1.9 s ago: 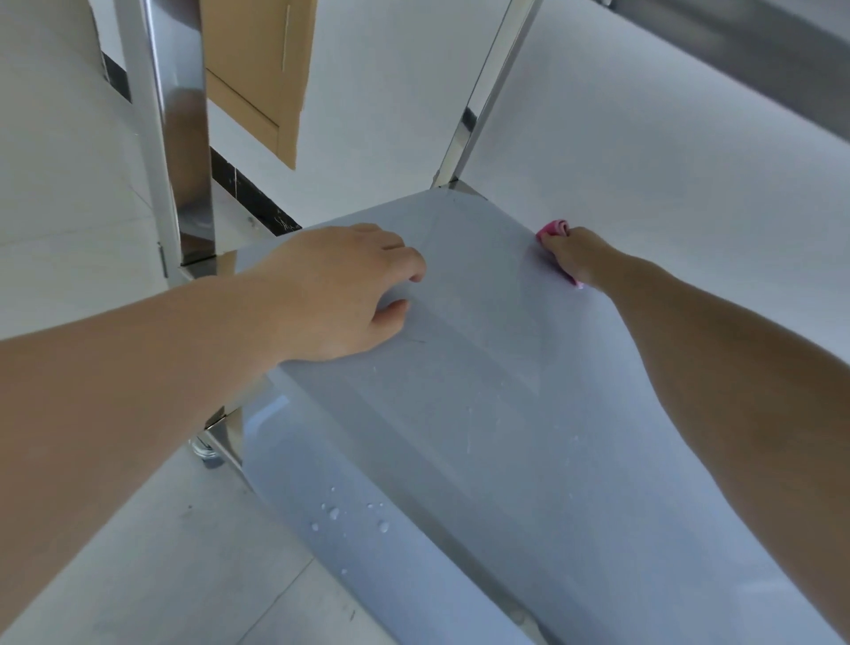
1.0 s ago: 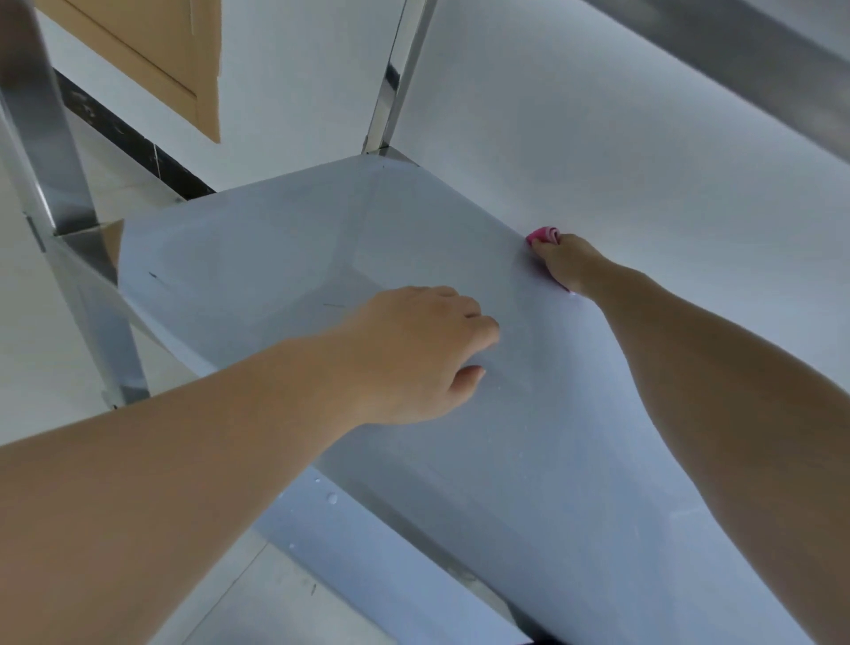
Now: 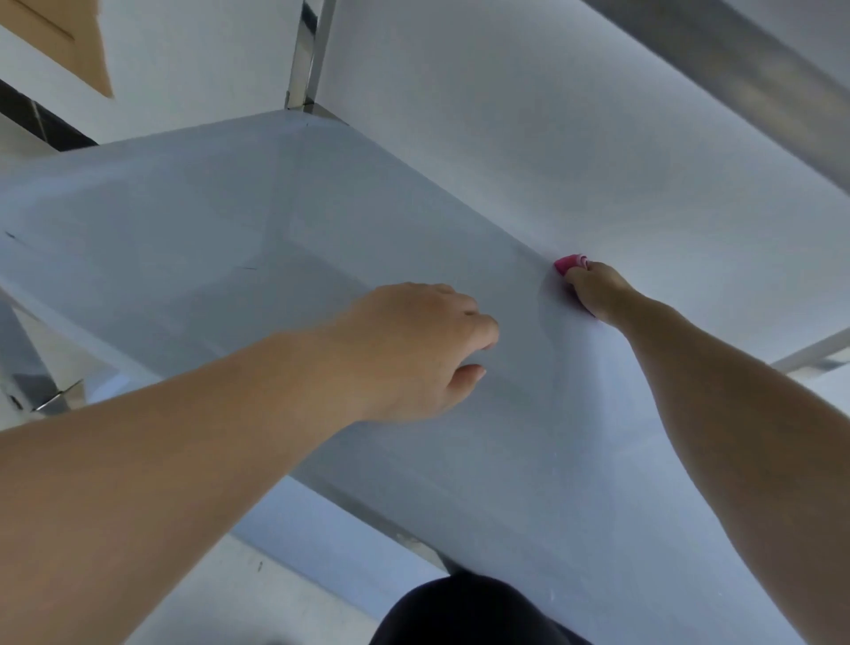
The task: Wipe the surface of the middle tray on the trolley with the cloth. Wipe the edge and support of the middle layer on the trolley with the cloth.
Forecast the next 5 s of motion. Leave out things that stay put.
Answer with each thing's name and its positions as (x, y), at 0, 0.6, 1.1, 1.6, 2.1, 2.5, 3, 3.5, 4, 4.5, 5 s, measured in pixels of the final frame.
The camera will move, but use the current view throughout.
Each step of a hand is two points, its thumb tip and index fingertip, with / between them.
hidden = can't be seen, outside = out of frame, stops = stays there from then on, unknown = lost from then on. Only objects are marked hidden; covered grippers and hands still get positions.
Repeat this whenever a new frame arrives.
pink cleaning cloth: (572, 267) (608, 291) (648, 320) (666, 331) (696, 350) (630, 307) (414, 228) outside hidden hidden hidden
left hand: (490, 360)/(490, 334) (539, 429)/(546, 381) (536, 430)/(526, 391) (605, 463)/(593, 422) (623, 454)/(618, 419) (557, 375)/(550, 346) (367, 297)/(381, 210) outside unknown
right hand: (564, 269)/(560, 280) (599, 299)/(587, 296) (641, 331)/(623, 321) (648, 316)/(644, 340) (686, 336)/(682, 364) (648, 288)/(613, 304) (458, 157)/(417, 204) outside unknown

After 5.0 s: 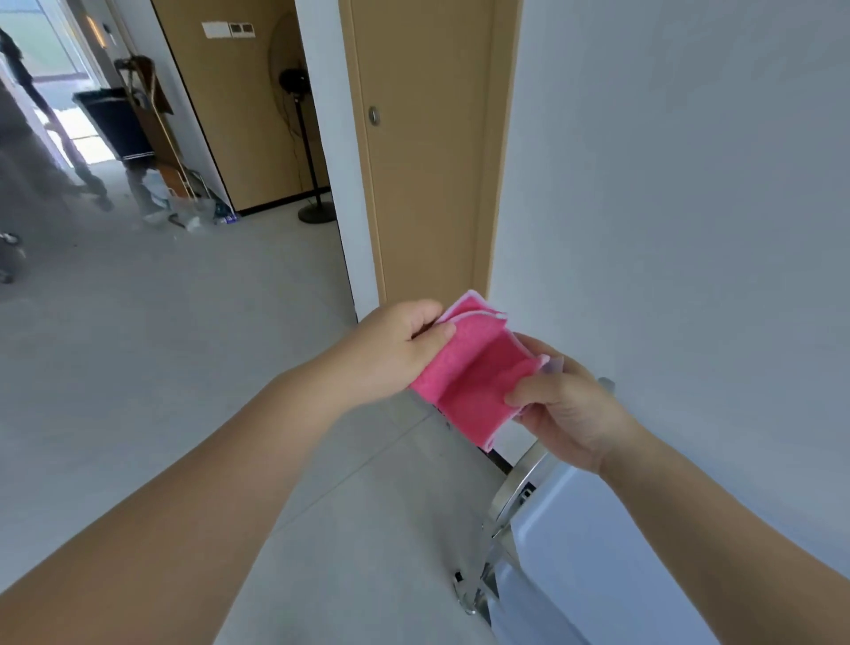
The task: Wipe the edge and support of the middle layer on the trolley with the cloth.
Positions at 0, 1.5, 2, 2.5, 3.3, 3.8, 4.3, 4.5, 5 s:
pink cleaning cloth: (478, 371) (511, 334) (524, 400) (571, 433) (589, 421) (583, 431) (561, 447) (560, 446) (582, 427)
left hand: (452, 323)/(430, 346) (510, 323)/(521, 328) (523, 395)/(530, 398) (566, 415)/(570, 413) (558, 423)/(562, 423) (534, 443)/(537, 449) (528, 443)/(533, 449) stops
right hand: (508, 403)/(477, 356) (508, 343)/(533, 329) (530, 414)/(528, 400) (583, 447)/(590, 454) (587, 403)/(607, 416) (583, 417)/(592, 420) (567, 437)/(566, 438) (569, 432)/(568, 439) (582, 409)/(595, 419)

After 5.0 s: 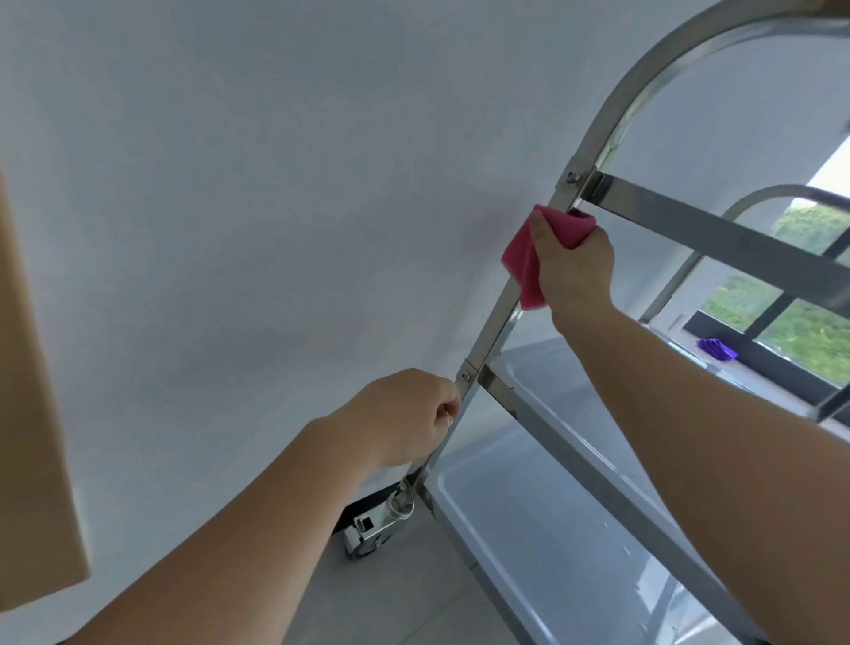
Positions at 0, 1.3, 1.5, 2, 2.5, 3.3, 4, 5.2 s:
pink cleaning cloth: (542, 251) outside outside outside outside (644, 505) (485, 449) (502, 403)
left hand: (449, 408)/(459, 411) (818, 521)/(814, 517) (807, 519)/(805, 518) (762, 523)/(760, 521) (744, 542)/(743, 537) (652, 544)/(659, 450) (496, 438)/(483, 406) (472, 396)/(467, 388)
right hand: (533, 211)/(555, 216) outside outside (823, 627)/outside outside (608, 488)/(620, 444) (499, 529)/(474, 429) (532, 430)/(490, 396)

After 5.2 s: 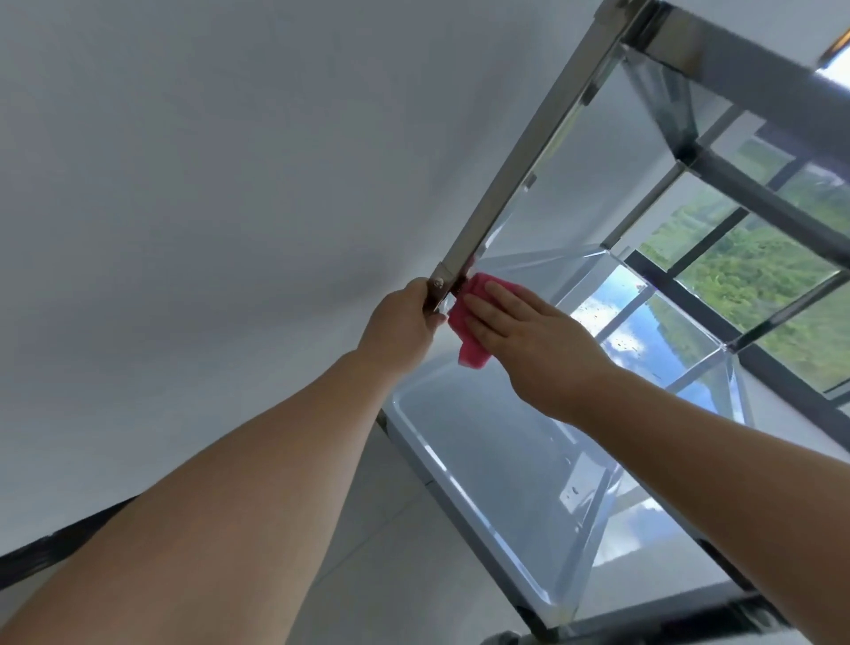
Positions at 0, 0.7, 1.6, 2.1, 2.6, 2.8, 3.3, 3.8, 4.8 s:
pink cleaning cloth: (478, 315) (541, 380) (650, 493) (705, 550) (621, 462) (550, 390) outside hidden hidden
left hand: (441, 308)/(435, 299) (438, 311)/(430, 297) (440, 312)/(431, 295) (442, 312)/(432, 293) (444, 311)/(436, 296) (427, 293)/(418, 251) outside unknown
right hand: (511, 346)/(464, 307) (572, 431)/(530, 381) (709, 582)/(647, 495) (763, 620)/(706, 542) (656, 514)/(610, 458) (580, 463)/(551, 400) outside unknown

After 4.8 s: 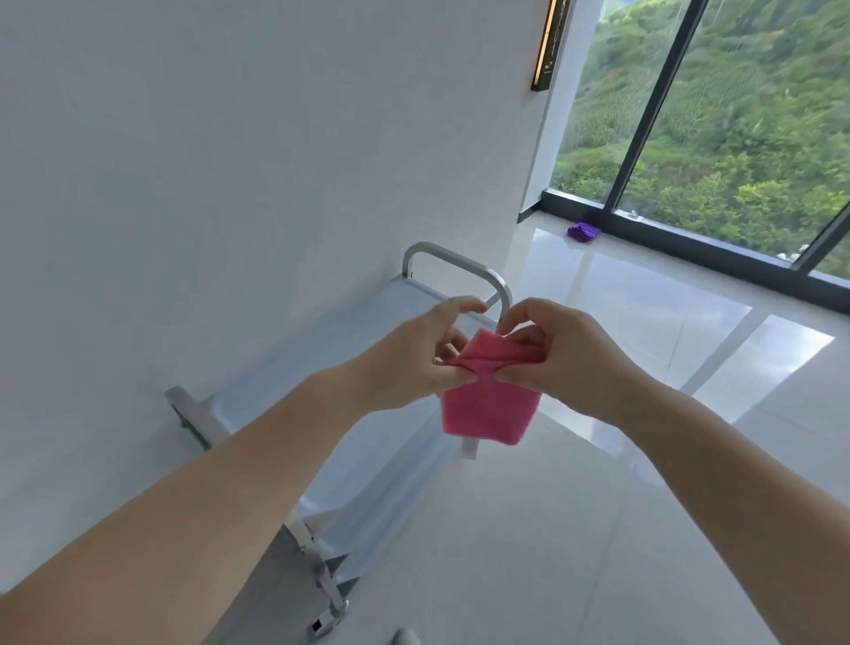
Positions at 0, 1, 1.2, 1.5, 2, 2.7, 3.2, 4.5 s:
pink cleaning cloth: (489, 388) (483, 326) (478, 393) (454, 495) (411, 549) (377, 560) (356, 564) (354, 539)
left hand: (473, 374)/(491, 313) (470, 337)/(468, 320) (465, 408)/(459, 395) (446, 502)/(429, 504) (419, 572)/(405, 570) (366, 575)/(365, 572) (345, 579)/(342, 576) (341, 593)/(330, 591)
right hand: (504, 378)/(501, 339) (484, 311)/(474, 299) (468, 369)/(464, 364) (436, 455)/(422, 474) (404, 516)/(401, 522) (376, 540)/(374, 546) (358, 544)/(352, 546) (373, 530)/(351, 549)

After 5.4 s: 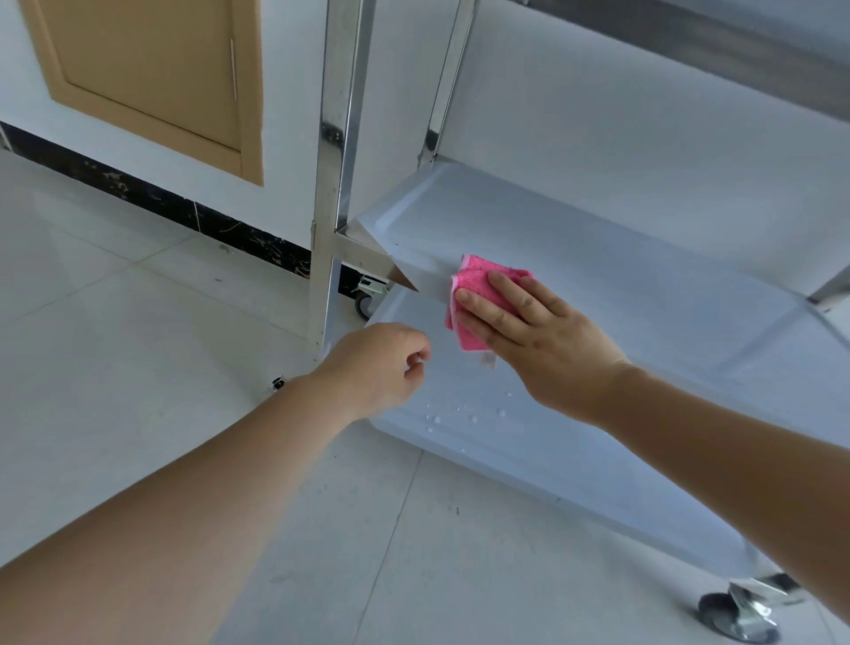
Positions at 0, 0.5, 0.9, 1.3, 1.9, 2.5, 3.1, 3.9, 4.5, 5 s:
pink cleaning cloth: (483, 302) (529, 319) (572, 337) (629, 361) (688, 386) (755, 415) (832, 449) outside outside outside
left hand: (418, 358)/(427, 358) (468, 409)/(447, 418) (499, 430)/(472, 437) (521, 442)/(497, 448) (590, 462)/(567, 465) (640, 479)/(613, 477) (718, 502)/(692, 499) (789, 531)/(765, 530) (846, 541)/(815, 532) outside
right hand: (509, 343)/(464, 303) (549, 363)/(506, 320) (590, 382)/(546, 338) (649, 404)/(604, 359) (709, 424)/(665, 384) (777, 453)/(732, 413) outside/(817, 448) outside outside outside

